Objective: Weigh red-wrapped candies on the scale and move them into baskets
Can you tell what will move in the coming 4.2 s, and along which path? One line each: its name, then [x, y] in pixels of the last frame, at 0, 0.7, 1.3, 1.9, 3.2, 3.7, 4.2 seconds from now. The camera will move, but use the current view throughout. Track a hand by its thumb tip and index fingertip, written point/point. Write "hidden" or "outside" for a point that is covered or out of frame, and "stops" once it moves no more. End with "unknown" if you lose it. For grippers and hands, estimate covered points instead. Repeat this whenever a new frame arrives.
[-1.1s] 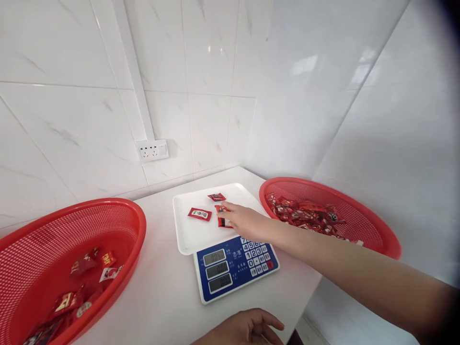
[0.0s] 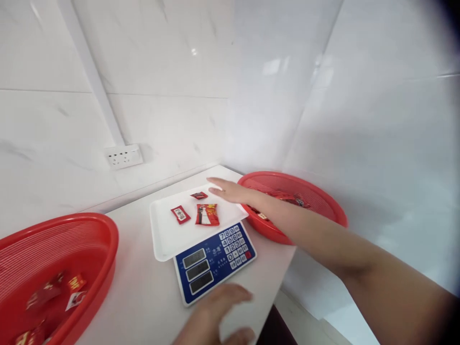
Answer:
red packet with black calligraphy: hidden [285, 202] [291, 190] [286, 174] [212, 178] [206, 213] [191, 213]
left hand: [248, 328]/[249, 294] [232, 218]/[228, 210] [292, 193]/[280, 188] [291, 167]/[283, 174] [205, 167]/[198, 192] [199, 204]/[195, 227] [188, 221]/[185, 215]
right hand: [210, 192]/[207, 182] [287, 210]/[279, 208] [295, 193]/[284, 173] [290, 173]/[286, 178] [213, 171]/[219, 187] [209, 207]/[213, 217] [199, 207]/[193, 206]

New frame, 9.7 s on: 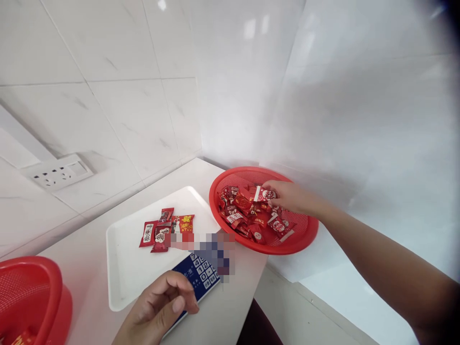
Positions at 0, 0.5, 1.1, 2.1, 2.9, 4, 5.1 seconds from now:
red packet with round white emblem: [265, 195] [188, 271] [179, 280] [164, 228] [163, 234] [163, 230] [163, 225]
small red and white candy: hidden [220, 285] [210, 288] hidden outside [178, 344] [166, 343]
left hand: [184, 292]/[188, 296] [185, 270]/[187, 265] [170, 278]/[176, 276] [161, 238]/[159, 225] outside [179, 343]/[181, 336] [166, 330]/[173, 319]
right hand: [271, 201]/[262, 190] [194, 277]/[187, 249] [187, 270]/[183, 270] [178, 232]/[173, 224] [193, 334]/[179, 327] [175, 245]/[168, 232] [167, 247]/[167, 254]

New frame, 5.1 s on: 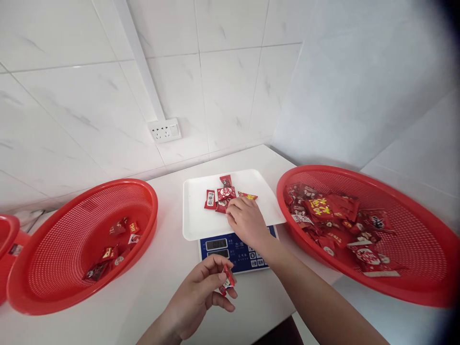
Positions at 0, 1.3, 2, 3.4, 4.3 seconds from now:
red packet with black calligraphy: [224, 206] hidden [214, 279] hidden [293, 324]
small orange-red candy with gold print: hidden hidden [331, 211] [222, 210] [222, 207]

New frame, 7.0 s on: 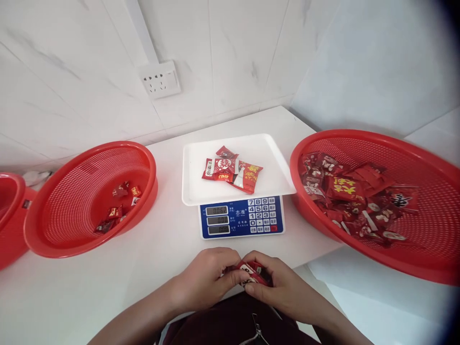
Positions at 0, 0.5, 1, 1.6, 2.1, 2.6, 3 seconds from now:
red packet with black calligraphy: [249, 274] [254, 274] [264, 279] [266, 276] [265, 273] [261, 269] [230, 218]
left hand: [249, 274]/[238, 283] [249, 274]/[238, 286] [216, 210]/[214, 202] [218, 189]/[213, 162] [219, 189]/[215, 162] [223, 184]/[217, 158] [227, 223]/[235, 197]
right hand: [246, 285]/[242, 278] [244, 287]/[259, 289] [265, 293]/[260, 291] [268, 291]/[264, 288] [269, 286]/[265, 285] [261, 281]/[253, 276] [228, 224]/[220, 181]

